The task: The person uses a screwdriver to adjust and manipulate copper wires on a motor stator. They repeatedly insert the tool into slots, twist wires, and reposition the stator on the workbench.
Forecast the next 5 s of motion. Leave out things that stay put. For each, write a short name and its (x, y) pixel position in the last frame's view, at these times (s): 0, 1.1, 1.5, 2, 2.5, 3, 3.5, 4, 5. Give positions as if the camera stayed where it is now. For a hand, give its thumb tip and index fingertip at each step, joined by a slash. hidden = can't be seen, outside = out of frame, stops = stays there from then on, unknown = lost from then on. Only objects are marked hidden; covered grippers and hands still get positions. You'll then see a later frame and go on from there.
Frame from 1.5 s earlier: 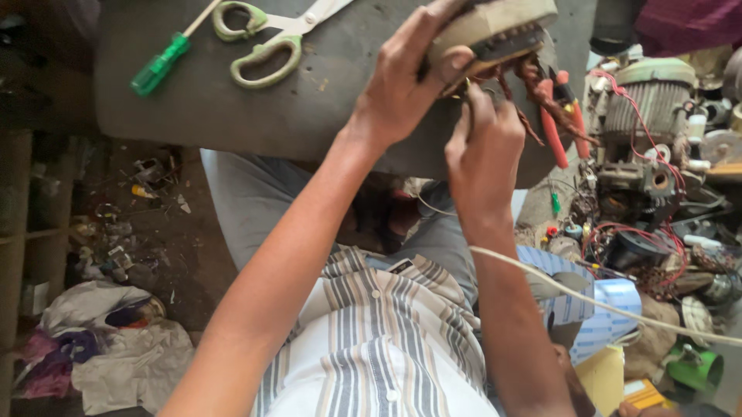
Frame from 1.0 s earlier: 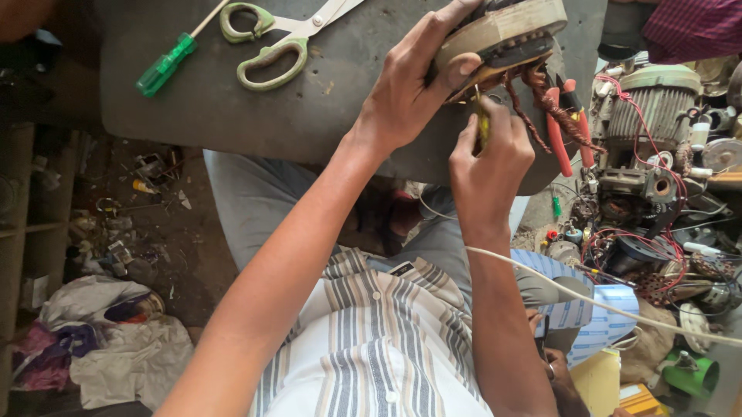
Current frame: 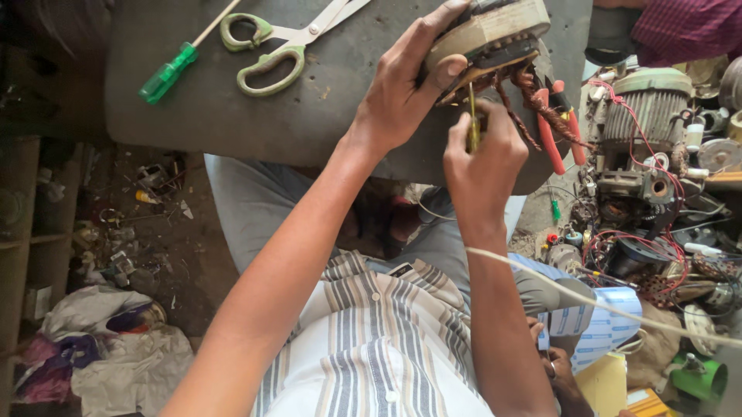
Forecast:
motor stator with copper wires: (489, 39) (488, 34) (489, 39) (484, 45) (476, 51) stops
small yellow screwdriver: (473, 120) (470, 96) (495, 116) (537, 144) (528, 145) (522, 131) (513, 143) (508, 153) (530, 140)
left hand: (461, 65)/(455, 4) (458, 56)/(453, 1) (458, 60)/(455, 2) (450, 68)/(424, 19) (483, 92)/(498, 108) (497, 98)/(508, 103) (500, 97)/(510, 104) (495, 96)/(505, 113) (508, 105)/(511, 113)
right hand: (466, 116)/(477, 106) (465, 92)/(474, 81) (484, 101)/(492, 95) (533, 122)/(541, 114) (518, 122)/(521, 122) (505, 120)/(517, 90) (504, 115)/(513, 107) (512, 139)/(514, 105) (530, 131)/(538, 123)

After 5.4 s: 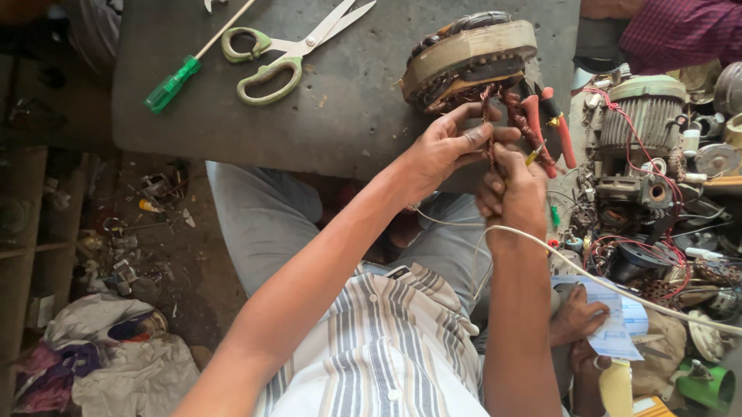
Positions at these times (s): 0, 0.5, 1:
small yellow screwdriver: (532, 158) (514, 193) (493, 178)
right hand: (504, 150)/(494, 158) (495, 167)/(500, 158) (489, 148)/(497, 145)

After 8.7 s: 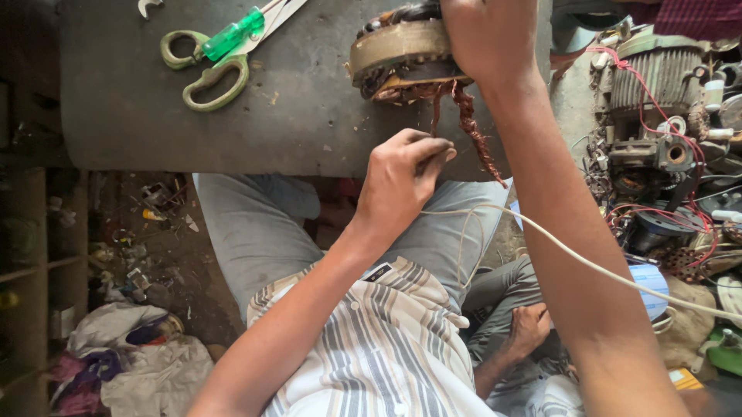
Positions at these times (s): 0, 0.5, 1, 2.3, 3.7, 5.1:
left hand: (453, 154)/(450, 143) (434, 151)/(425, 122) (453, 137)/(447, 155) (421, 123)/(426, 149) (434, 141)/(423, 144) (426, 136)/(444, 149)

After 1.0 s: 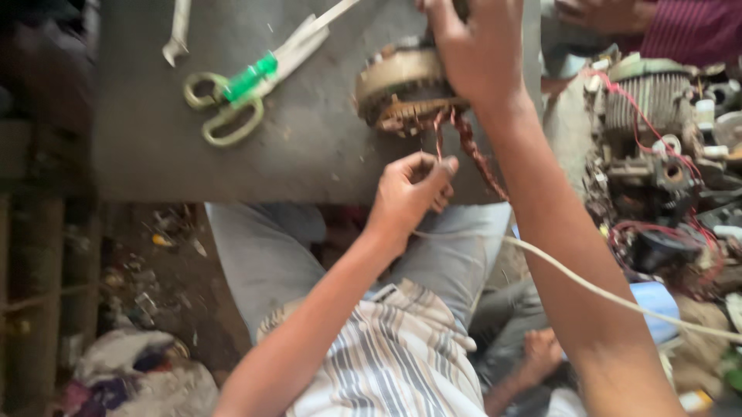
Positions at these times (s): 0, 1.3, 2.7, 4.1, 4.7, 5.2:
motor stator with copper wires: (412, 83) (411, 83) (408, 82) (409, 82) (409, 81) (427, 77)
small yellow screwdriver: hidden outside outside outside outside (604, 163)
left hand: (453, 165)/(448, 182) (423, 153)/(429, 177) (436, 170)/(425, 173) (428, 165)/(445, 176) (430, 172)/(419, 188) (403, 120)/(399, 13)
right hand: outside/(439, 4) outside outside/(430, 3) outside/(430, 2) outside (599, 153)/(586, 146)

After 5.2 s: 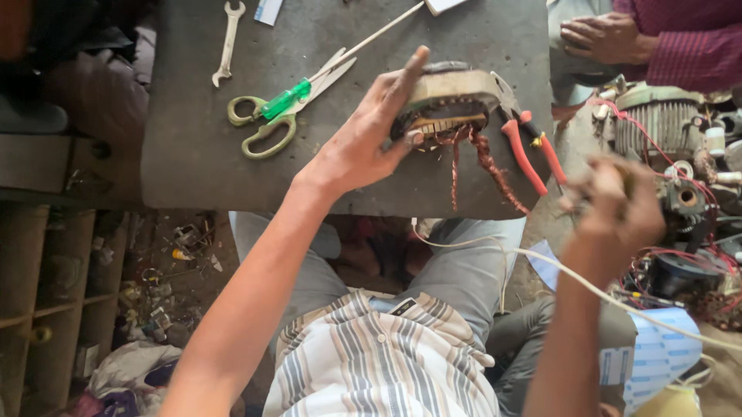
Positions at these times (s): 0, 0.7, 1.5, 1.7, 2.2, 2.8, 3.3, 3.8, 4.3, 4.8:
small yellow screwdriver: (614, 181) (428, 240) (442, 164) (441, 163) (445, 167) (450, 177) (437, 172) (446, 159) stops
left hand: (423, 140)/(423, 46) (422, 151)/(388, 77) (417, 139)/(405, 79) (420, 139)/(406, 81) (420, 145)/(409, 80) (421, 142)/(408, 81) (422, 142)/(409, 83) stops
right hand: (609, 171)/(597, 165) (418, 242)/(436, 220) (437, 167)/(446, 149) (436, 169)/(445, 152) (441, 162)/(448, 141) (445, 170)/(453, 149) (435, 178)/(439, 155) (443, 165)/(447, 145) (447, 162)/(449, 141) (443, 153)/(441, 139)

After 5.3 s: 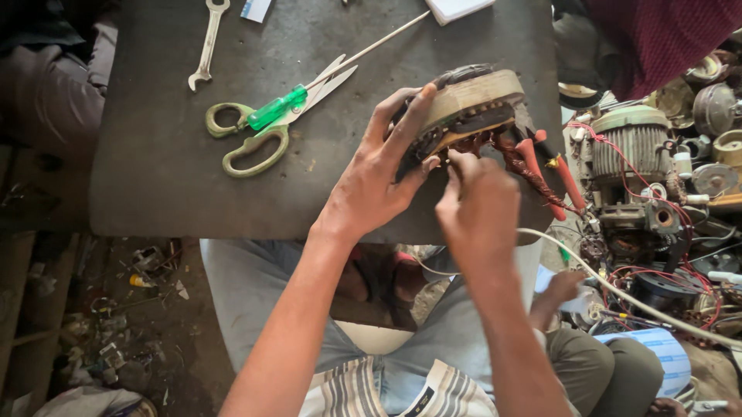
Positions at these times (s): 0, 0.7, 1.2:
right hand: (454, 172)/(452, 154) (447, 186)/(452, 164) (446, 186)/(452, 165)

